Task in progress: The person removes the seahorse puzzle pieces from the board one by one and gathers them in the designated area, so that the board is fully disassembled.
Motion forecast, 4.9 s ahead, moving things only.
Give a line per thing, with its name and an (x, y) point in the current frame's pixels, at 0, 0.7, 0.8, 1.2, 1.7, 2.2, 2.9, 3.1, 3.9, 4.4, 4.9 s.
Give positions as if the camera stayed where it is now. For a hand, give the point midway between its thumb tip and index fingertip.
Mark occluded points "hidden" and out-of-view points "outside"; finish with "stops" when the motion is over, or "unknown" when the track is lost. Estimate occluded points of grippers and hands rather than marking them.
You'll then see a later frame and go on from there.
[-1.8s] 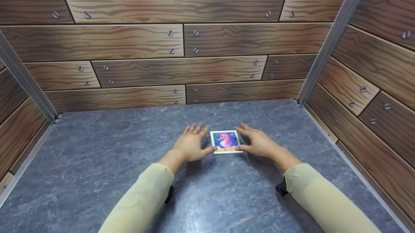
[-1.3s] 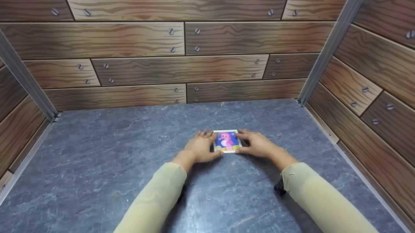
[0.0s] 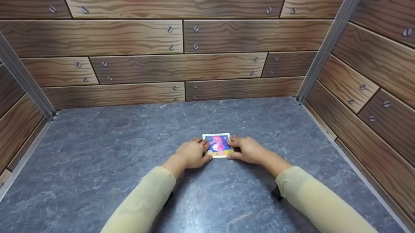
seahorse puzzle board: (219, 146) (210, 154) (208, 156) (204, 159) (198, 165) (194, 169) (192, 173) stops
left hand: (218, 152) (209, 161) (207, 163) (203, 166) (196, 172) (193, 177) (191, 182) stops
right hand: (233, 151) (225, 159) (223, 161) (220, 164) (213, 169) (210, 174) (208, 177) (208, 177) (196, 160) (189, 164) (189, 165)

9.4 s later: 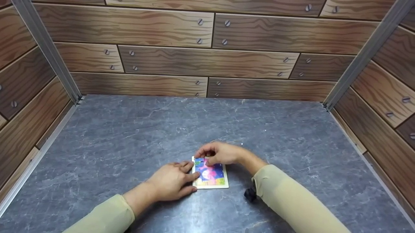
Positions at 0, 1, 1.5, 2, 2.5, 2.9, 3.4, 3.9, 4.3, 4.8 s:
blue-green puzzle piece: (199, 162) (199, 162) (199, 162) (199, 162) (199, 160) (201, 153) (214, 147) (226, 142) stops
right hand: (207, 164) (206, 165) (205, 165) (206, 165) (206, 162) (209, 155) (221, 150) (234, 145) stops

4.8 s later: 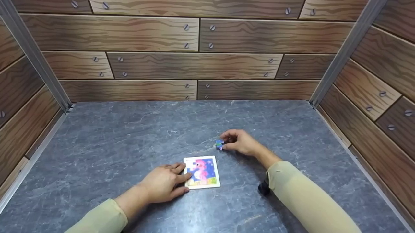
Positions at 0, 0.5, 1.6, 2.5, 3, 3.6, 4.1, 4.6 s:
right hand: (227, 146) (227, 147) (227, 144) (207, 155) (202, 164) stops

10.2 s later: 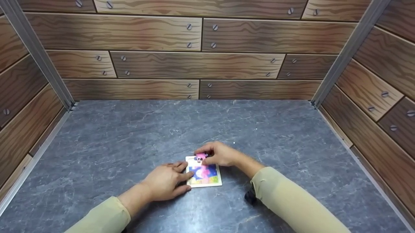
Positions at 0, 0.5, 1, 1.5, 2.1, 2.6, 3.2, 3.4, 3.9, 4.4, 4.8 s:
pink seahorse-head puzzle piece: (202, 157) (204, 147) (218, 136) (230, 136) (235, 140) (234, 142) stops
right hand: (205, 160) (208, 149) (223, 140) (234, 139) (239, 143) (239, 146) stops

